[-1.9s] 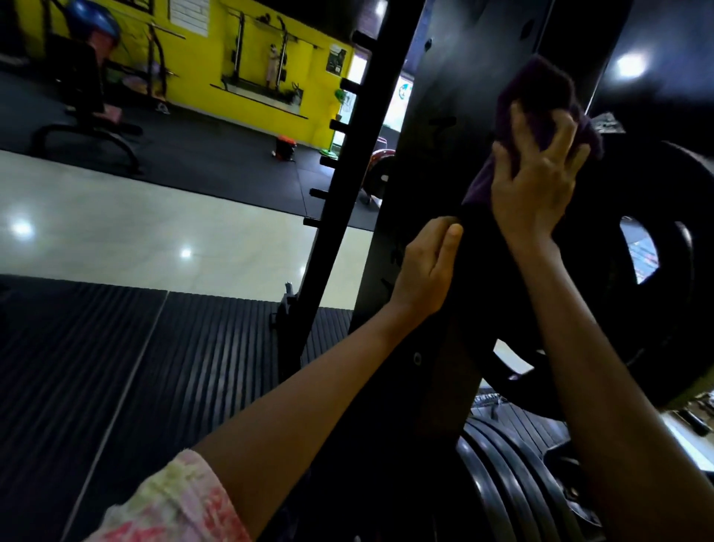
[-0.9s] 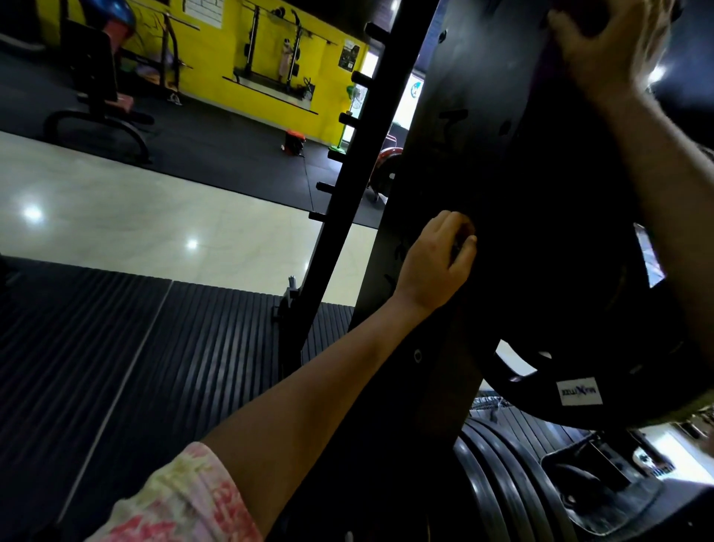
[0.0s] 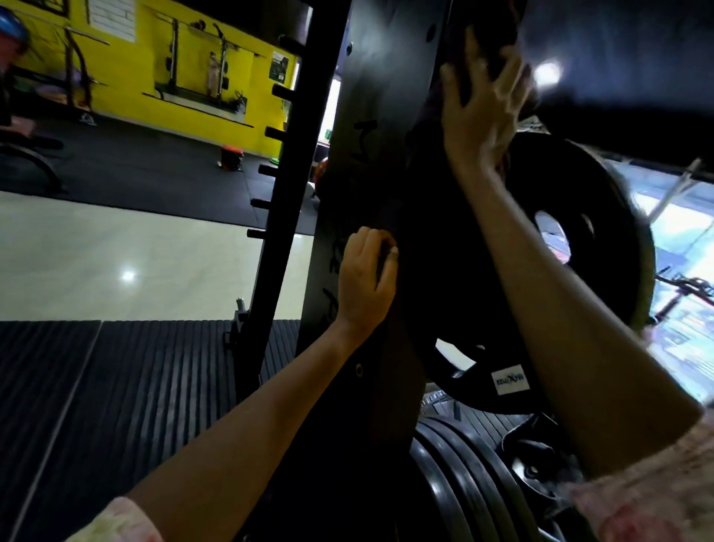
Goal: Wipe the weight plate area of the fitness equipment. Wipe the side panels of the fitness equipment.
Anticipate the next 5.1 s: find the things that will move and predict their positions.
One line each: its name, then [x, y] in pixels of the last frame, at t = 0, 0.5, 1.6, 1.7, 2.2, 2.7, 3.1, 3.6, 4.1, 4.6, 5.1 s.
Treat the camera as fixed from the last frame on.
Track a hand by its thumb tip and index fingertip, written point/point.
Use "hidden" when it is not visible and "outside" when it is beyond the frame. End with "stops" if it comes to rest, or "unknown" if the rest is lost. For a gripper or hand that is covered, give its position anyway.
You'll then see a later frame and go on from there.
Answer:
purple cleaning cloth: [474, 78] [485, 47] [220, 375] [170, 428] outside hidden hidden hidden hidden hidden hidden
left hand: [389, 248]/[391, 247] [391, 242]/[393, 244] [237, 348]/[261, 348] [166, 422]/[190, 413] outside unknown
right hand: [454, 60]/[477, 26] [461, 32]/outside [239, 336]/[225, 312] [207, 360]/[209, 335] outside unknown

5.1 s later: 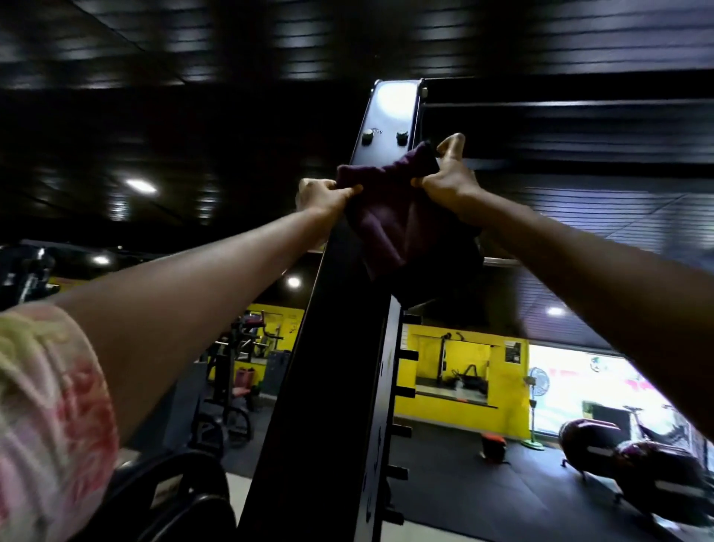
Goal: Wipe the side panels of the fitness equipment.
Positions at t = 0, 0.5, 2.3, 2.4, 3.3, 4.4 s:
purple cleaning cloth: [404, 221] [379, 209] hidden [395, 152] [417, 149] [389, 205]
left hand: [367, 183]/[351, 191] [361, 184]/[347, 184] [405, 235]/[355, 181] [403, 233]/[353, 181] [403, 232]/[353, 181] [402, 263]/[331, 213]
right hand: [415, 178]/[448, 140] [368, 195]/[374, 172] unknown

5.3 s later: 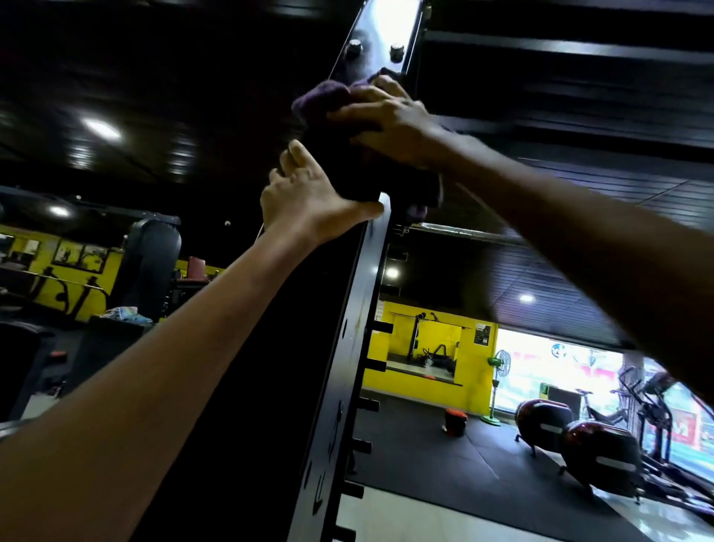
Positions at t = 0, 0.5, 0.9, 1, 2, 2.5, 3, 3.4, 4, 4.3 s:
purple cleaning cloth: [370, 151] [363, 155] [363, 143] [358, 155] [342, 164] [340, 175] [338, 186] [352, 209] [324, 235] [293, 348]
left hand: [381, 197]/[292, 129] [384, 202]/[289, 128] [378, 286]/[255, 188] [371, 296]/[246, 204] [337, 371]/[216, 271] [338, 377]/[214, 283] [339, 478]/[158, 355] [311, 470]/[175, 373] [334, 477]/[182, 389] outside/[155, 473]
right hand: [350, 128]/[328, 102] [338, 140]/[313, 118] [319, 133]/[309, 106] [319, 156]/[306, 122] [300, 161]/[279, 126] unknown

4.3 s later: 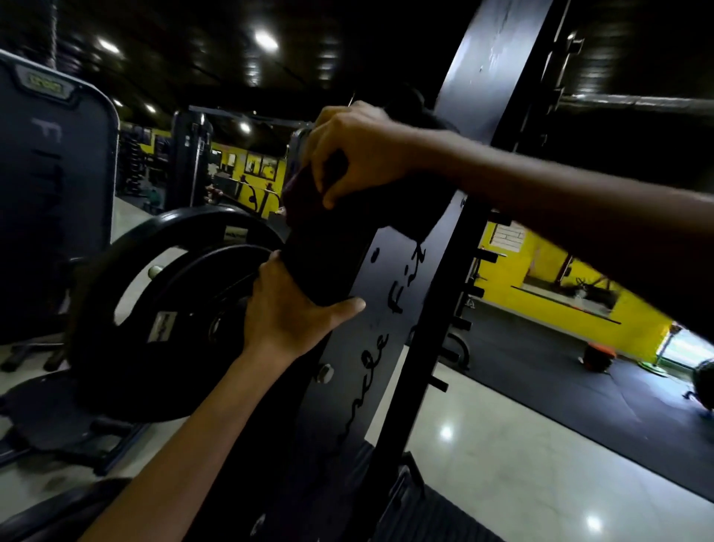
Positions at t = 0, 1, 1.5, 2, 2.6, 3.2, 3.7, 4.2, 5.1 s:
purple cleaning cloth: [374, 179] [370, 178] [369, 182] [368, 221] [341, 280] [311, 347] [299, 376] [273, 411] [268, 467]
left hand: [369, 300]/[293, 247] [350, 380]/[261, 311] [315, 406]/[240, 359] [311, 428]/[218, 367] [281, 521]/[194, 441] [272, 510]/[201, 439] outside/[170, 499] outside/[172, 506] outside
right hand: [320, 198]/[309, 182] [313, 191]/[304, 165] [319, 198]/[283, 150] [317, 230]/[294, 206] [290, 288]/[258, 273] [254, 360]/[218, 346] [245, 397]/[207, 384] [214, 445]/[181, 429] [244, 506]/[177, 483]

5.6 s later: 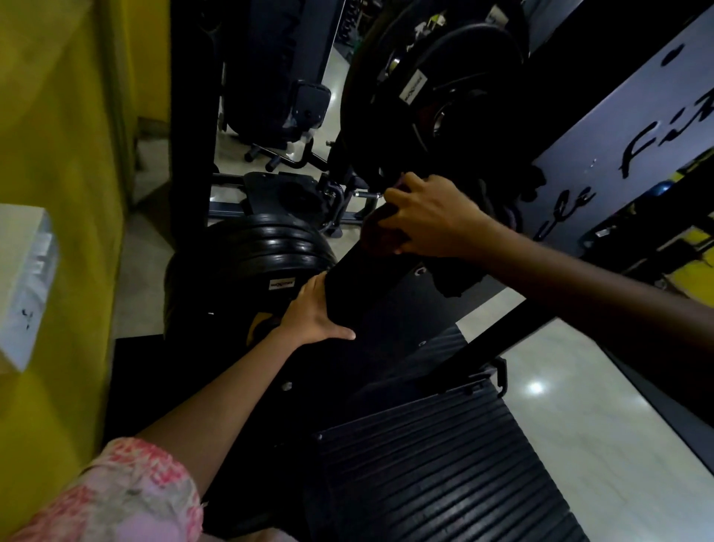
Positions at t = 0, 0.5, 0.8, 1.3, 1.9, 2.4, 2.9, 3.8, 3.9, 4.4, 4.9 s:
purple cleaning cloth: [435, 235] [560, 147] [409, 265] [387, 275] [365, 292] [358, 304] [340, 317] [295, 353] [297, 346] [275, 366] [258, 382]
left hand: [356, 335]/[329, 267] [355, 336]/[324, 270] [355, 333]/[328, 271] [355, 333]/[325, 269] [334, 354]/[304, 288] [332, 354]/[303, 291] [310, 372]/[284, 311] [270, 410]/[242, 370] [270, 408]/[241, 367] [268, 410]/[233, 362] [261, 417]/[230, 371]
right hand: [390, 245]/[372, 217] [507, 156]/[466, 130] [372, 269]/[348, 247] [360, 270]/[343, 251] [337, 290]/[319, 276] [337, 297]/[323, 285] [315, 312]/[304, 300] [270, 353]/[266, 338] [269, 346]/[271, 331] [252, 374]/[247, 362] [235, 386]/[236, 373]

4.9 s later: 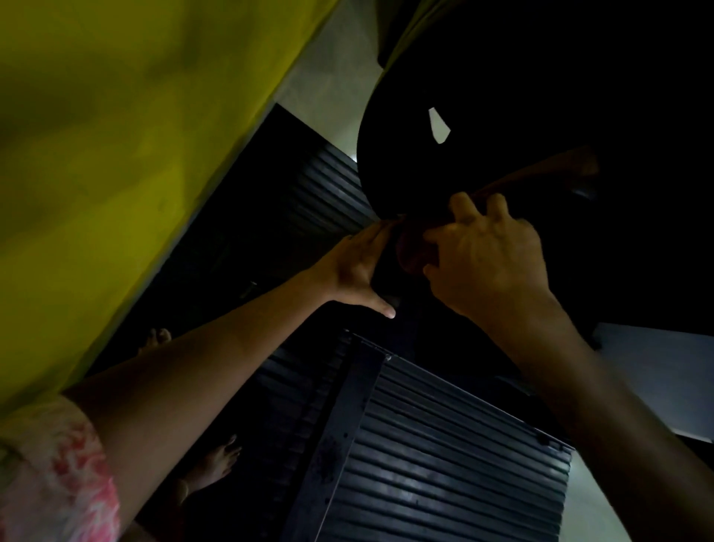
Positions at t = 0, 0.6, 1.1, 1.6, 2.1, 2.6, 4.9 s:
purple cleaning cloth: [463, 270] [421, 278] [397, 278] [363, 278] [341, 270] [297, 263] hidden
left hand: [397, 313]/[398, 218] [370, 305]/[378, 220] [348, 306]/[362, 224] [331, 301]/[342, 229] [298, 298]/[303, 230] [267, 306]/[274, 242] unknown
right hand: [427, 248]/[434, 228] [390, 254]/[400, 236] [366, 252]/[374, 235] [338, 254]/[353, 240] [328, 248]/[343, 240] [295, 252]/[309, 248] unknown

